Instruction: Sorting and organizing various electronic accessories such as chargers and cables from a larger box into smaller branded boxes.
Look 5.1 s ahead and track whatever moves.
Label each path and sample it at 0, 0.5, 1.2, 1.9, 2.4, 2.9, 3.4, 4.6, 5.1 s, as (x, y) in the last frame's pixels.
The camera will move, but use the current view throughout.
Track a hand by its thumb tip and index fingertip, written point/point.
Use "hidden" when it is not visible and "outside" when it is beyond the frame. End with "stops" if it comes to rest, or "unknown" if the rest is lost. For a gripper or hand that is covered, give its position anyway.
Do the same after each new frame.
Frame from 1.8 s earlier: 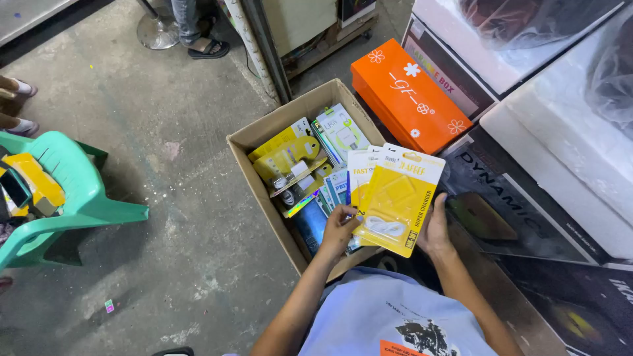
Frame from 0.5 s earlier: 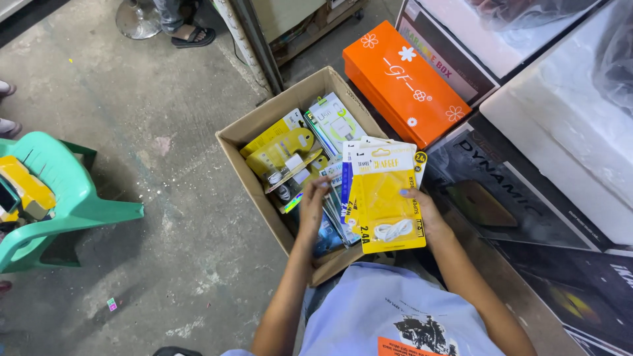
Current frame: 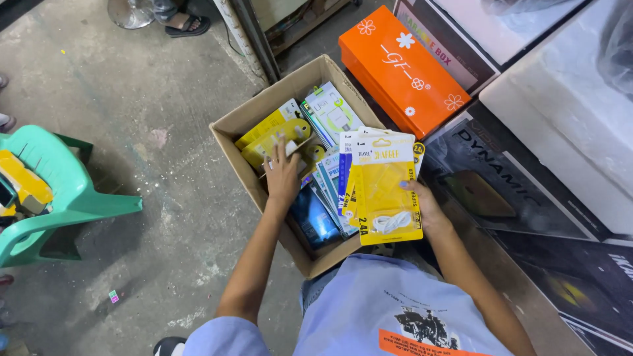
bunch of yellow and white charger blister packs: (383, 187) (385, 184) (384, 182) (388, 183) (388, 182) (388, 185) (382, 197) (308, 204) (306, 218)
yellow round-topped charger pack: (294, 155) (298, 165) (304, 160) (303, 166) (305, 161) (295, 173) stops
left hand: (294, 170)/(296, 157) (262, 151)/(257, 128) (306, 191)/(308, 156) (294, 155)/(296, 150) (290, 158)/(291, 145) (358, 193)/(350, 177) (392, 225)/(356, 202) (318, 222)/(294, 198) (296, 175)/(292, 159)
right hand: (402, 185)/(387, 177) (405, 182)/(388, 176) (405, 179)/(389, 172) (407, 178)/(390, 174) (407, 180)/(392, 173) (407, 183)/(392, 176) (401, 190)/(380, 180) (310, 207)/(329, 187) (308, 232)/(323, 204)

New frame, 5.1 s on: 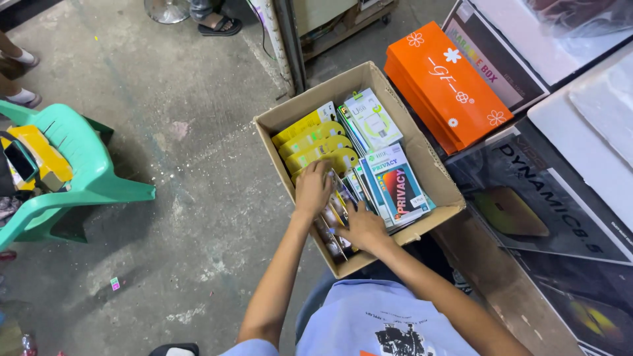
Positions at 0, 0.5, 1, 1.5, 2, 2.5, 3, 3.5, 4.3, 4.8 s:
stack of white and teal privacy screen protectors: (395, 185) (403, 180) (404, 189) (393, 191) (396, 185) (390, 194) (377, 198) (382, 186) (382, 186) (370, 185)
left hand: (328, 175)/(325, 159) (357, 169)/(342, 164) (359, 164)/(335, 167) (347, 162)/(342, 165) (391, 178)/(362, 153) (386, 186)/(361, 156) (386, 189)/(373, 159) (417, 219)/(423, 201) (401, 191)/(390, 185) (404, 170)/(404, 159)
right hand: (335, 232)/(351, 206) (381, 221)/(383, 204) (394, 206)/(400, 181) (393, 196)/(388, 192) (385, 198)/(381, 201) (404, 199)/(390, 184) (404, 187)/(397, 184) (434, 178)/(426, 170) (437, 196)/(428, 192) (412, 178)/(407, 172)

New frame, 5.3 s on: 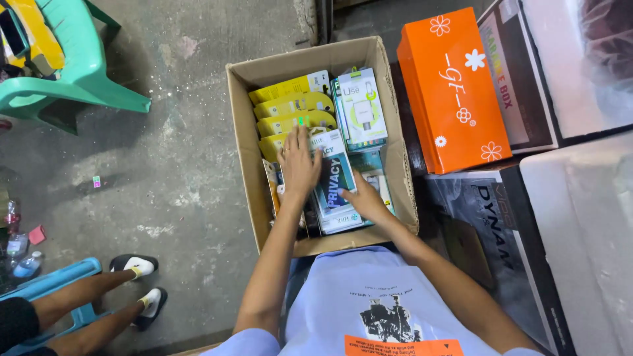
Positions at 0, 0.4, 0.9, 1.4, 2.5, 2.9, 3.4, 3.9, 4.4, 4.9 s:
stack of white and teal privacy screen protectors: (332, 178) (338, 189) (342, 195) (352, 179) (366, 79) (366, 79) (366, 79) (366, 79) hidden hidden
stack of white and teal privacy screen protectors: hidden hidden hidden hidden (335, 197) (337, 197) (341, 194) (354, 128) (365, 81) (369, 97)
left hand: (319, 149)/(302, 126) (326, 160)/(309, 146) (333, 169)/(317, 154) (348, 173)/(341, 164) (332, 122)/(323, 114) (347, 142)/(331, 146) (343, 157)/(335, 158) (347, 139)/(339, 121) (358, 88)/(342, 81) (343, 144)/(330, 139)
right hand: (339, 192)/(346, 170) (346, 208)/(345, 184) (343, 202)/(350, 185) (354, 183)/(358, 158) (356, 182)/(358, 166) (342, 191)/(349, 174) (339, 203)/(343, 178) (362, 128)/(371, 107) (373, 134)/(389, 103) (354, 179)/(351, 168)

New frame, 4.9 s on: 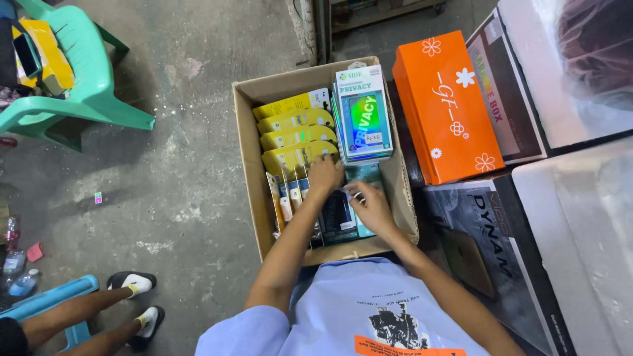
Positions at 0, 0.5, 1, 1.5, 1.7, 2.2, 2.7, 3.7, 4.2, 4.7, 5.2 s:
stack of dark privacy screen protectors: (336, 216) (336, 216) (347, 219) (361, 221) (395, 192) (414, 208) (415, 211) (395, 218) (384, 222) (410, 222) (414, 215)
teal matte ceramic screen protector pack: (367, 196) (367, 196) (367, 196) (367, 196) (367, 196) (367, 196) (365, 204) (317, 228) (338, 230) (374, 226) (380, 217)
blue and white charger blister pack: hidden hidden hidden hidden (321, 210) (309, 217) (309, 217) (309, 217) (309, 217) (318, 203) (306, 207)
left hand: (341, 163)/(328, 158) (352, 176)/(331, 159) (348, 207)/(343, 174) (312, 168)/(327, 168) (337, 189)/(343, 182) (355, 203)/(350, 207) (376, 221)/(369, 229) (340, 223)/(334, 206) (326, 208)/(339, 216) (354, 218)/(355, 210) (333, 210)/(333, 210)
right hand: (352, 196)/(349, 185) (358, 202)/(357, 191) (350, 214)/(358, 180) (368, 225)/(374, 195) (400, 196)/(404, 174) (429, 202)/(434, 184) (438, 202)/(430, 182) (427, 200)/(399, 168) (405, 202)/(381, 189) (436, 204)/(417, 182) (442, 201)/(418, 181)

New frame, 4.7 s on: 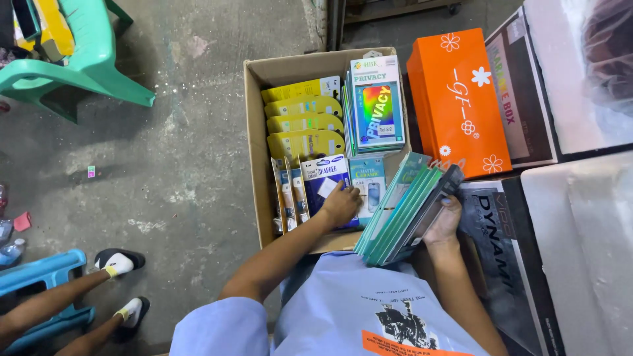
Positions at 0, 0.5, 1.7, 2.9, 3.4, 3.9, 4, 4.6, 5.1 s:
stack of dark privacy screen protectors: (419, 213) (424, 206) (337, 196) (336, 203) (340, 220) (353, 213) (351, 210) (353, 209) (358, 185)
teal matte ceramic screen protector pack: (369, 188) (369, 188) (369, 188) (369, 188) (380, 200) (382, 202) (382, 202) (372, 201) (373, 196)
blue and white charger blister pack: (327, 186) (314, 190) hidden hidden (312, 176) (320, 182) (317, 180) (329, 180) (329, 180)
left hand: (357, 209)/(359, 201) (337, 199)/(337, 199) (319, 209)/(313, 176) (339, 195)/(332, 164) (350, 193)/(352, 171) (357, 206)/(354, 190) (351, 206)/(346, 193) (362, 203)/(366, 175) (354, 202)/(345, 171)
right hand: (445, 199)/(427, 176) (451, 196)/(428, 175) (336, 186)/(340, 168) (338, 192)/(334, 164) (378, 188)/(371, 164) (388, 181)/(381, 178) (389, 185)/(383, 184) (373, 187)/(372, 178) (373, 202)/(379, 178)

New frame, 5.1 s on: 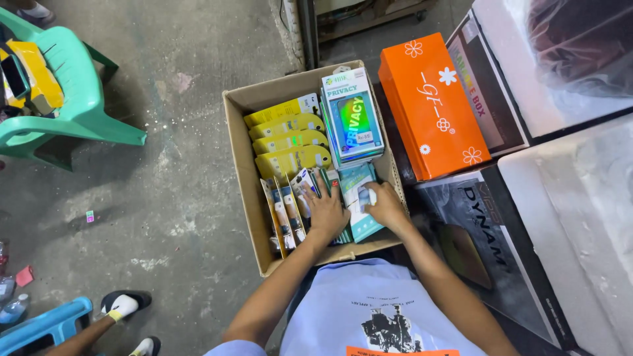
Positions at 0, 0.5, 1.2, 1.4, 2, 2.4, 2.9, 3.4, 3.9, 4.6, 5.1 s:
teal matte ceramic screen protector pack: (362, 202) (367, 198) (359, 202) (358, 199) (382, 198) stops
orange flowered shoebox lid: (435, 105) (435, 105) (435, 105) (435, 105) (435, 105) (440, 98) (456, 97) (465, 45) (478, 51) (487, 71) (487, 71)
slim orange product box: hidden hidden hidden hidden hidden hidden hidden (427, 84) (427, 84) (427, 84) (439, 104)
left hand: (347, 209)/(333, 180) (354, 207)/(349, 178) (352, 205)/(336, 203) (353, 202)/(342, 199) (356, 205)/(358, 184) (353, 203)/(353, 186) (345, 208)/(345, 193) (391, 186)/(397, 164) (420, 187)/(419, 179) (411, 201)/(424, 176) (413, 194)/(419, 153)
right hand: (365, 207)/(367, 182) (370, 209)/(368, 184) (363, 204)/(370, 173) (357, 204)/(376, 174) (387, 170)/(388, 155) (417, 134)/(464, 106) (442, 142)/(464, 97) (484, 102)/(497, 70) (497, 113)/(498, 75) (423, 130)/(440, 131) (445, 104)/(455, 112)

